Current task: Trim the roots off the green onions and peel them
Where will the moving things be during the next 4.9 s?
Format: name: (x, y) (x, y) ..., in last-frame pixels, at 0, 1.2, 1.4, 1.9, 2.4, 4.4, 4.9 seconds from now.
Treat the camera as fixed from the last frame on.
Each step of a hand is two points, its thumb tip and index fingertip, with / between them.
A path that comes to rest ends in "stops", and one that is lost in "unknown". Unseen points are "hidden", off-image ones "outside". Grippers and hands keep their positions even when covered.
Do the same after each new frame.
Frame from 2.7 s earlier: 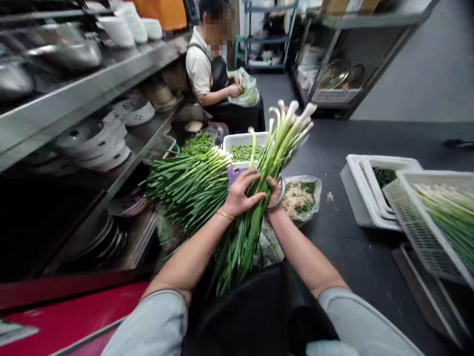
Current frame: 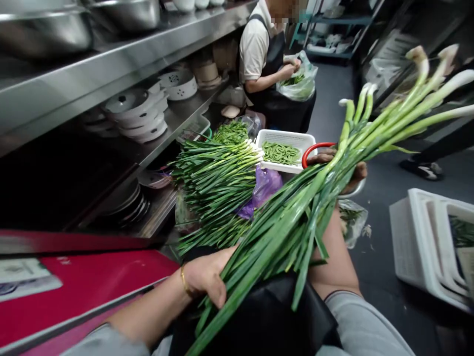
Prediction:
red and grey scissors: (318, 158) (251, 186) (234, 213) (198, 196) (197, 178) hidden (187, 178)
bunch of green onions: (318, 193) (224, 156) (218, 158) (220, 156) stops
left hand: (222, 304)/(264, 260) (178, 163)/(177, 162) (174, 162)/(172, 160) (172, 162)/(172, 161) (171, 158)/(169, 155) (163, 155)/(162, 153) (156, 152)/(157, 151)
right hand: (359, 159)/(355, 148) (243, 190)/(247, 187) (227, 223)/(232, 217) (194, 192)/(190, 209) (190, 180)/(195, 185) unknown

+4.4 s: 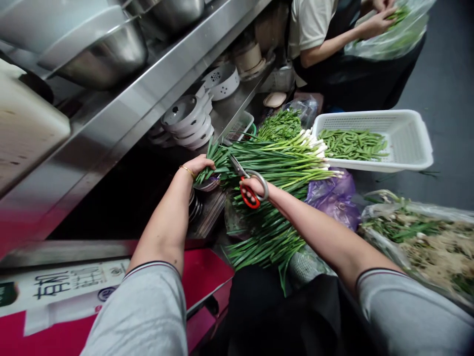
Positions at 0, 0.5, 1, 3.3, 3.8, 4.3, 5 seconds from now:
red and grey scissors: hidden (238, 191) outside hidden outside (460, 307) (411, 284)
bunch of green onions: (268, 158) (270, 159) (289, 162) stops
bunch of green onions: (268, 247) (268, 247) (268, 247) (268, 247) (268, 247) (274, 247) (283, 246)
handful of green onion leaf tips: (211, 161) (205, 162) (324, 124) (428, 241) stops
clear plastic bag of scraps: (422, 247) (422, 247) (422, 247) hidden (453, 255) (455, 258) (455, 258)
left hand: (214, 169)/(213, 166) (208, 167)/(209, 165) (365, 180)/(358, 171) (278, 174)/(284, 172) (326, 209)/(320, 206) unknown

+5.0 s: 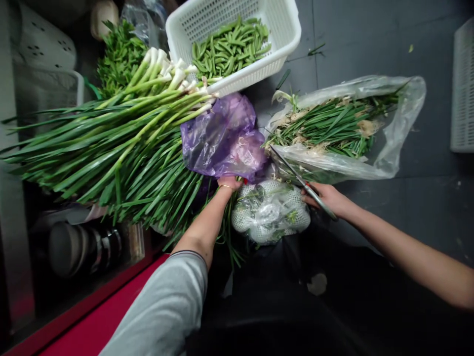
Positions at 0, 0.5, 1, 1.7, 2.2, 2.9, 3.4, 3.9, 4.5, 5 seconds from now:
red and grey scissors: (305, 185) (268, 185) (284, 158) (274, 173) (397, 277) (360, 201) (369, 197) (371, 197) (370, 192) (376, 188)
bunch of green onions: (228, 203) (222, 202) (224, 195) (219, 198) (185, 223) (255, 190) (258, 174) (267, 180) (265, 180) (262, 185)
purple plastic bag: (224, 136) (224, 136) (236, 126) stops
left hand: (244, 186)/(236, 177) (235, 179)/(232, 173) (230, 186)/(230, 184) (228, 198)/(224, 196) (184, 264)/(196, 236) (286, 205)/(280, 198) (298, 181)/(288, 175) (310, 187)/(298, 180) (306, 189)/(295, 182) (307, 195)/(301, 184)
right hand: (300, 199)/(304, 196) (268, 198)/(270, 198) (274, 168)/(278, 167) (265, 191)/(271, 191) (383, 322)/(381, 282) (357, 217)/(355, 214) (374, 207)/(368, 209) (378, 208)/(371, 210) (378, 203)/(375, 208) unknown

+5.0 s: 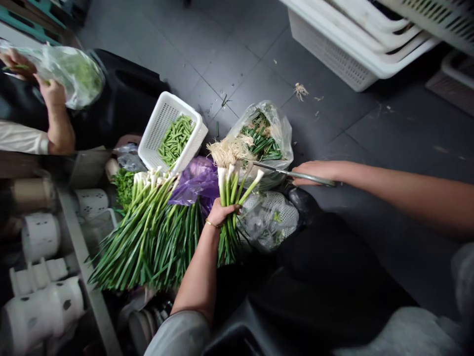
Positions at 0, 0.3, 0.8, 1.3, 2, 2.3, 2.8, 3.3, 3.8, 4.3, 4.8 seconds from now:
red and grey scissors: (291, 170) (293, 166) (296, 176) (293, 182) (286, 180) (293, 178) (288, 173) (280, 188) (296, 184) (280, 184) (283, 181)
left hand: (241, 207)/(240, 199) (238, 208)/(238, 204) (231, 206)/(237, 203) (238, 208)/(238, 204) (242, 209)/(239, 207) (235, 209)/(234, 207) (232, 211)/(233, 208) (226, 215)/(241, 211) (231, 206)/(229, 201) (248, 214)/(247, 207) (248, 213)/(245, 207)

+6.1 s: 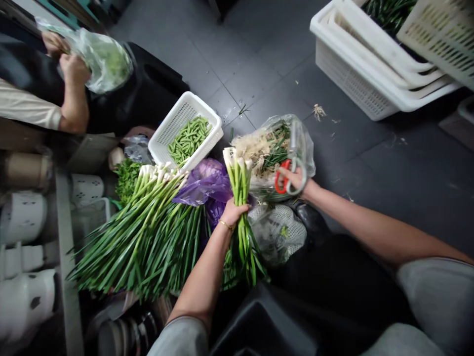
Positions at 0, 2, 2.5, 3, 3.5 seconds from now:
red and grey scissors: (290, 170) (291, 188) (284, 187) (287, 184) (299, 178)
left hand: (253, 208)/(247, 203) (246, 207)/(239, 201) (245, 209)/(238, 203) (245, 212)/(239, 205) (249, 219)/(244, 209)
right hand: (278, 170)/(275, 175) (294, 190)/(298, 193) (283, 199)/(291, 203) (287, 193)/(290, 192) (299, 191)/(303, 189)

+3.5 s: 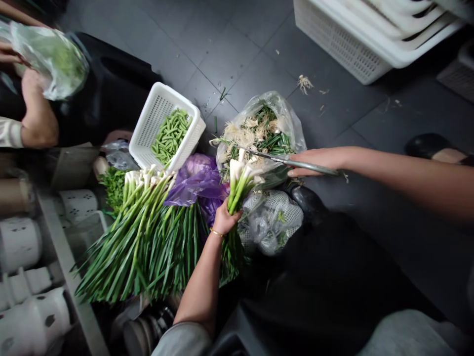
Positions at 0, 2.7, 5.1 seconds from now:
red and grey scissors: (287, 162) (139, 228) (121, 332)
bunch of green onions: (233, 210) (76, 277) (45, 307)
left hand: (242, 211)/(237, 202) (81, 311)/(85, 308) outside
right hand: (288, 175)/(293, 173) (128, 224)/(130, 228) (120, 355)/(143, 334)

